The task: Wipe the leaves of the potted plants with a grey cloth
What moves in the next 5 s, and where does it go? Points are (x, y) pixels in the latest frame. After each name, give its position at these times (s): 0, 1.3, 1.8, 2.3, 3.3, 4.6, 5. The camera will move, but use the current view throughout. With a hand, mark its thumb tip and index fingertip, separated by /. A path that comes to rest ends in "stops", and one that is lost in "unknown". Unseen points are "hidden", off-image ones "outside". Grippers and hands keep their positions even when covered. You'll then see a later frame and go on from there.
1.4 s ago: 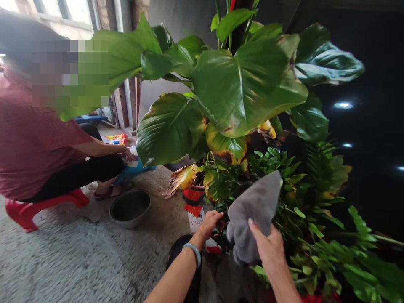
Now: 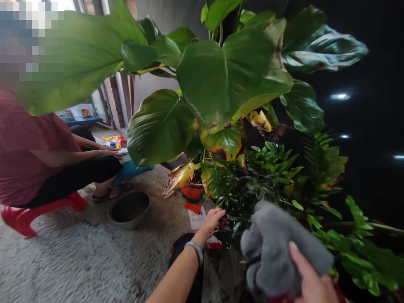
grey cloth: (279, 248) (232, 231) (229, 234) (241, 222) (306, 218) (234, 235) (230, 205)
right hand: (285, 251)/(290, 241) (231, 224)/(231, 225) (229, 225)/(229, 225) (242, 224)/(242, 223) (306, 229)/(307, 227) (234, 232)/(233, 230) (232, 205)/(230, 207)

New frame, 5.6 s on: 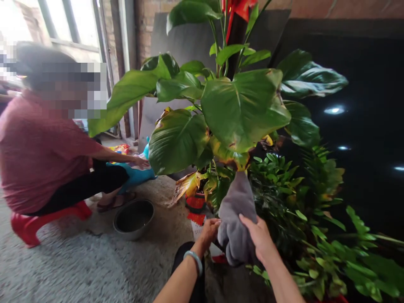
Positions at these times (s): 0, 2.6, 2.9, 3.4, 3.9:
grey cloth: (237, 219) (303, 241) (314, 283) (303, 280) (293, 277)
left hand: (225, 223)/(222, 229) (313, 236)/(294, 221) (315, 269)/(306, 251) unknown
right hand: (239, 218)/(238, 219) (320, 257)/(315, 264) stops

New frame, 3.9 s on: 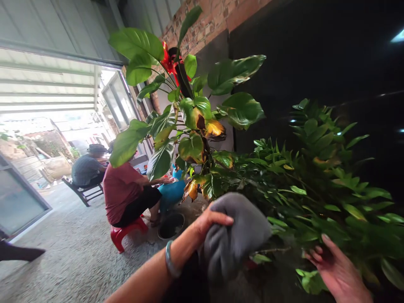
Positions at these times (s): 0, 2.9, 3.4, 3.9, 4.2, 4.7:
grey cloth: (234, 234) (229, 243) (241, 237) (248, 237) (254, 204) (252, 211)
left hand: (231, 224)/(238, 214) (233, 232)/(238, 222) (247, 223)/(250, 214) (253, 231)/(252, 220) (252, 204)/(253, 193) (247, 208)/(250, 197)
right hand: (314, 235)/(325, 245) (314, 236)/(331, 242) (313, 235)/(327, 244) (320, 237)/(334, 244) (318, 239)/(330, 243) (317, 240)/(330, 242)

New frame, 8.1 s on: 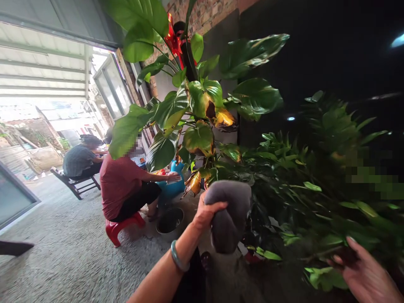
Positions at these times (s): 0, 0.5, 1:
grey cloth: (229, 214) (236, 214) (272, 240)
left hand: (229, 207)/(225, 195) (236, 210)/(231, 189) (264, 241)/(262, 218)

